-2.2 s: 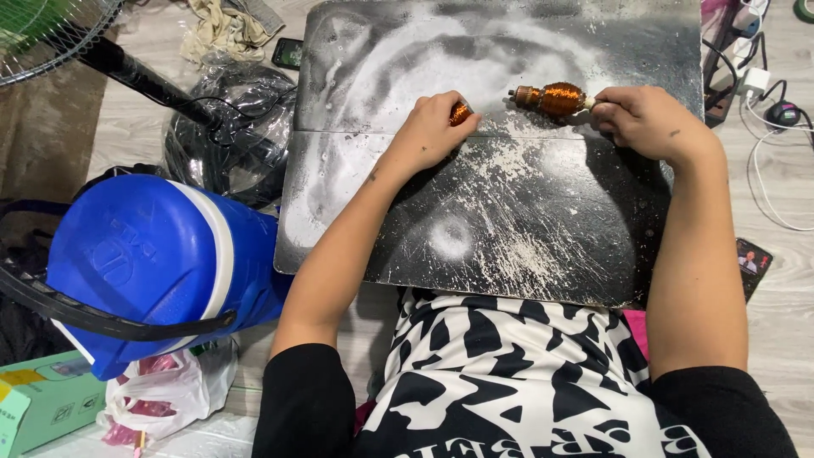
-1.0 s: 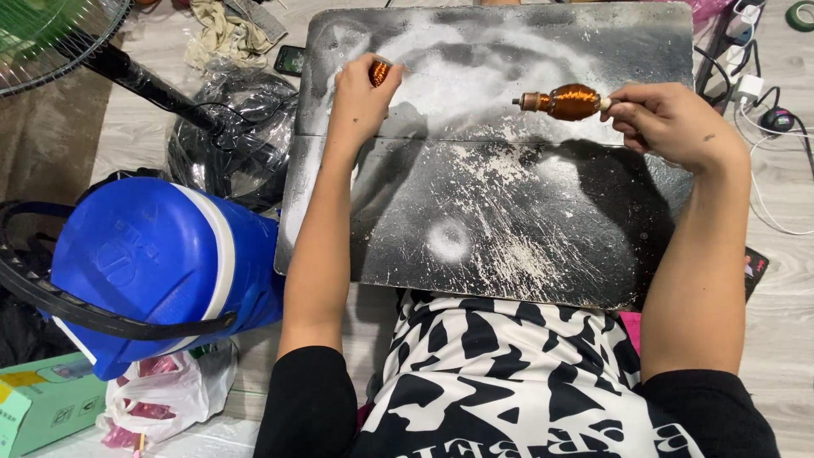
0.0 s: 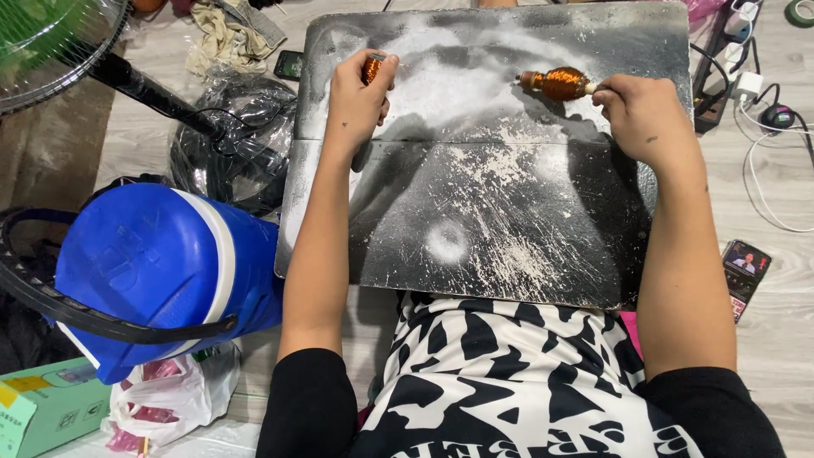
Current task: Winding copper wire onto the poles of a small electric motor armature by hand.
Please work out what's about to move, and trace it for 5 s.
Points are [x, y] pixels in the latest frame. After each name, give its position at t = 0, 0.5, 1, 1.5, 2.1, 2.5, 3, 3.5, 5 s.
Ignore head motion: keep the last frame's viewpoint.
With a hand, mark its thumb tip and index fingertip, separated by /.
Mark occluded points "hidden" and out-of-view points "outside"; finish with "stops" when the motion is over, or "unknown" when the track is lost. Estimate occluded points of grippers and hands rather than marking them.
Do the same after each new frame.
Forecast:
copper-wound motor armature: [563, 84] [587, 84] [616, 67] [639, 70] [650, 52] [599, 62] [603, 71] [602, 67] [611, 67]
gray tube spool of copper wire: [370, 69] [332, 63] [317, 63] [284, 66] [253, 73] [246, 78] [263, 68] [330, 78] [444, 135]
left hand: [395, 59]/[395, 73] [351, 53]/[350, 73] [335, 52]/[338, 72] [300, 53]/[304, 73] [264, 55]/[273, 81] [257, 63]/[268, 83] [275, 54]/[281, 68] [352, 71]/[345, 80] [465, 155]/[456, 154]
right hand: [604, 93]/[600, 93] [635, 96]/[621, 104] [664, 80]/[650, 87] [693, 81]/[679, 83] [704, 66]/[692, 59] [645, 57]/[634, 45] [643, 83]/[639, 59] [640, 86]/[642, 59] [479, 144]/[481, 143]

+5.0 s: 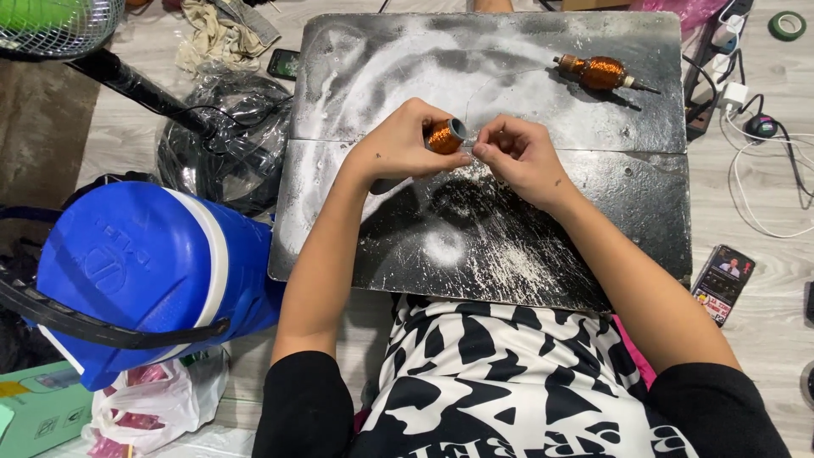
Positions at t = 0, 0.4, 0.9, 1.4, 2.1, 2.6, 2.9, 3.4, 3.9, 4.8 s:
gray tube spool of copper wire: [441, 136] [440, 137] [456, 174] [448, 138] [462, 174] [460, 154] [451, 136] [448, 123] [464, 164] [466, 149]
left hand: [462, 157]/[453, 156] [462, 159]/[462, 151] [462, 194]/[458, 182] [456, 155]/[445, 146] [466, 191]/[462, 174] [462, 172]/[457, 155] [456, 152]/[451, 138] [463, 134]/[456, 133] [475, 179]/[464, 175] [476, 163]/[468, 148]

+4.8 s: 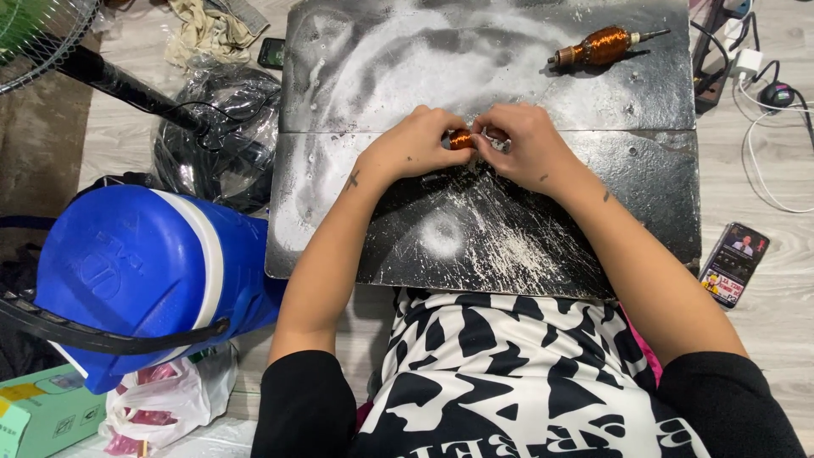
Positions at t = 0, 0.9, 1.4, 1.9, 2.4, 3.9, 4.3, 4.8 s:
copper-wound motor armature: [605, 46] [605, 46] [605, 46] [605, 46] [605, 46] [538, 96] [543, 79] [550, 87]
gray tube spool of copper wire: [458, 139] [452, 109] [458, 147] [459, 136] [454, 118] [432, 104] [400, 84] [359, 74]
left hand: [468, 154]/[460, 137] [467, 114]/[459, 120] [475, 160]/[468, 155] [469, 151]/[454, 142] [476, 124]/[467, 138] [444, 107]/[424, 109] [417, 84]/[399, 97] [375, 72]/[362, 90]
right hand: [476, 135]/[473, 133] [479, 125]/[476, 120] [485, 134]/[478, 125] [476, 139]/[476, 136] [480, 137]/[481, 134] [584, 92]/[574, 90] [587, 84]/[575, 97] [596, 88]/[578, 92]

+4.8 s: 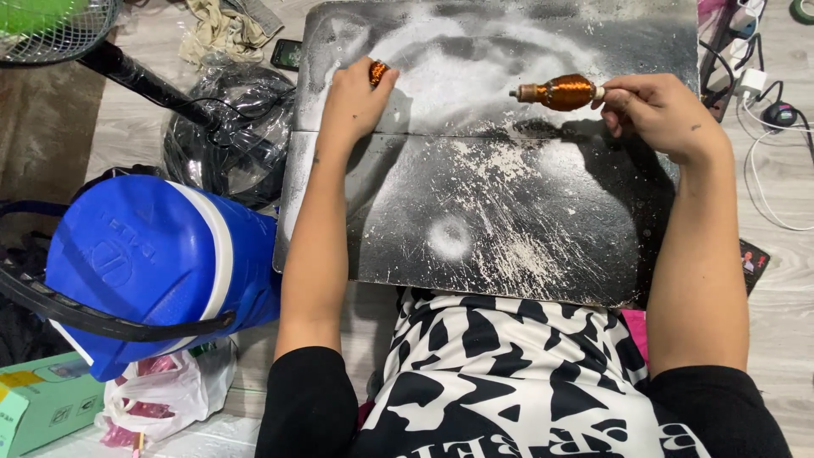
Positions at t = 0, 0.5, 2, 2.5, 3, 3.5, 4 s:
copper-wound motor armature: [567, 92] [585, 89] [604, 37] [604, 64] [629, 47] [629, 93] [660, 39]
gray tube spool of copper wire: [376, 73] [350, 67] [341, 68] [328, 67] [308, 65] [294, 65] [274, 69]
left hand: [392, 72]/[378, 89] [365, 61]/[352, 78] [359, 65]/[356, 84] [343, 62]/[341, 79] [321, 58]/[322, 82] [306, 56]/[308, 79] [286, 59]/[289, 84]
right hand: [612, 95]/[593, 99] [629, 92]/[612, 86] [642, 60]/[618, 65] [649, 70]/[631, 63] [669, 64]/[651, 58] [677, 94]/[659, 84] [709, 51]/[690, 41]

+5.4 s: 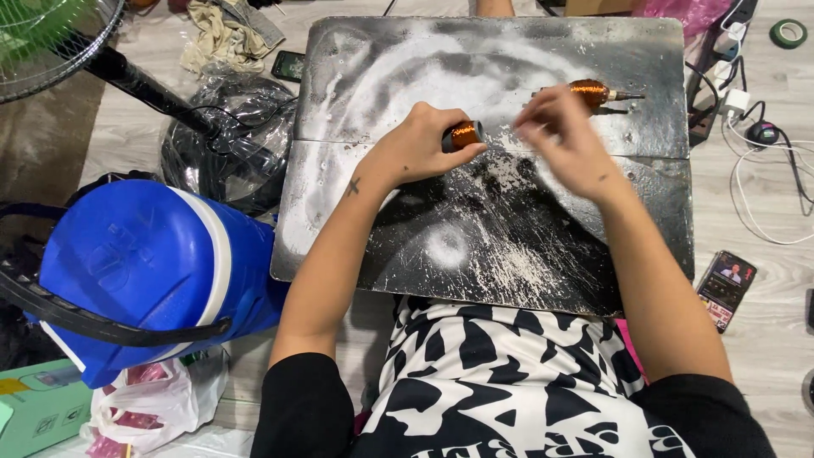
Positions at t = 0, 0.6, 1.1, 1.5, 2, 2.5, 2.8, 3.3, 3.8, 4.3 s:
gray tube spool of copper wire: [462, 135] [467, 155] [478, 179] [462, 133] [473, 180] [469, 148] [463, 138] [480, 184] [470, 128] [474, 131]
left hand: [483, 147]/[466, 139] [465, 173]/[469, 162] [472, 196]/[468, 185] [459, 151]/[451, 142] [465, 193]/[466, 181] [463, 162]/[455, 155] [456, 156]/[458, 150] [470, 195]/[466, 186] [464, 148]/[461, 136] [478, 144]/[482, 127]
right hand: [523, 129]/[528, 112] [490, 163]/[484, 157] [489, 157]/[488, 153] [485, 161]/[480, 155] [491, 157]/[486, 154] [487, 166]/[488, 164] [487, 162]/[483, 158] [486, 155]/[488, 151] [489, 156]/[483, 154] [493, 151]/[491, 148]

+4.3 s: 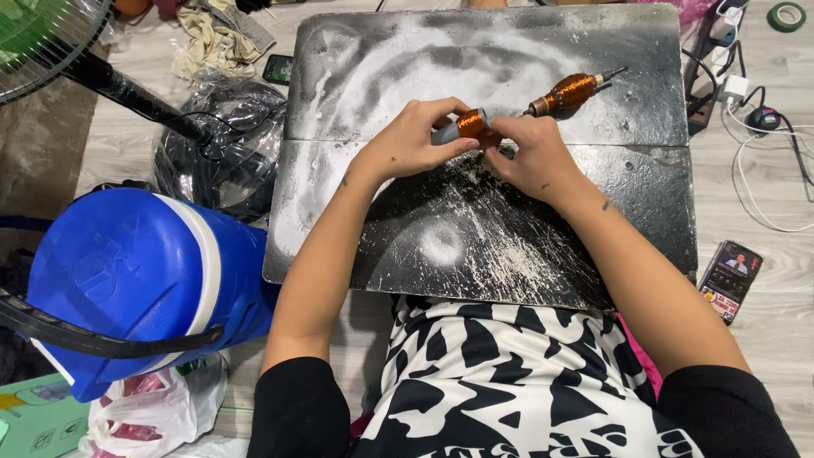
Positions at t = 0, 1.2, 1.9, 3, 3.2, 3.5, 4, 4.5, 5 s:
copper-wound motor armature: [572, 93] [572, 93] [572, 93] [552, 97] [549, 95] [548, 112] [561, 76] [568, 110] [592, 114]
gray tube spool of copper wire: [466, 126] [476, 110] [484, 107] [459, 106] [448, 97] [419, 74] [400, 69] [382, 59] [362, 54]
left hand: [469, 139]/[473, 121] [482, 135]/[490, 102] [502, 123]/[503, 100] [469, 119]/[455, 109] [459, 108]/[449, 103] [433, 82]/[419, 77] [415, 76]/[406, 86] [398, 66]/[388, 79] [378, 60]/[371, 71]
right hand: [485, 146]/[484, 142] [497, 131]/[493, 121] [500, 125]/[508, 115] [599, 108]/[588, 106] [588, 105]/[580, 119] [592, 115]/[586, 112] [599, 85]/[587, 95] [614, 110]/[604, 119] [630, 107]/[611, 107]

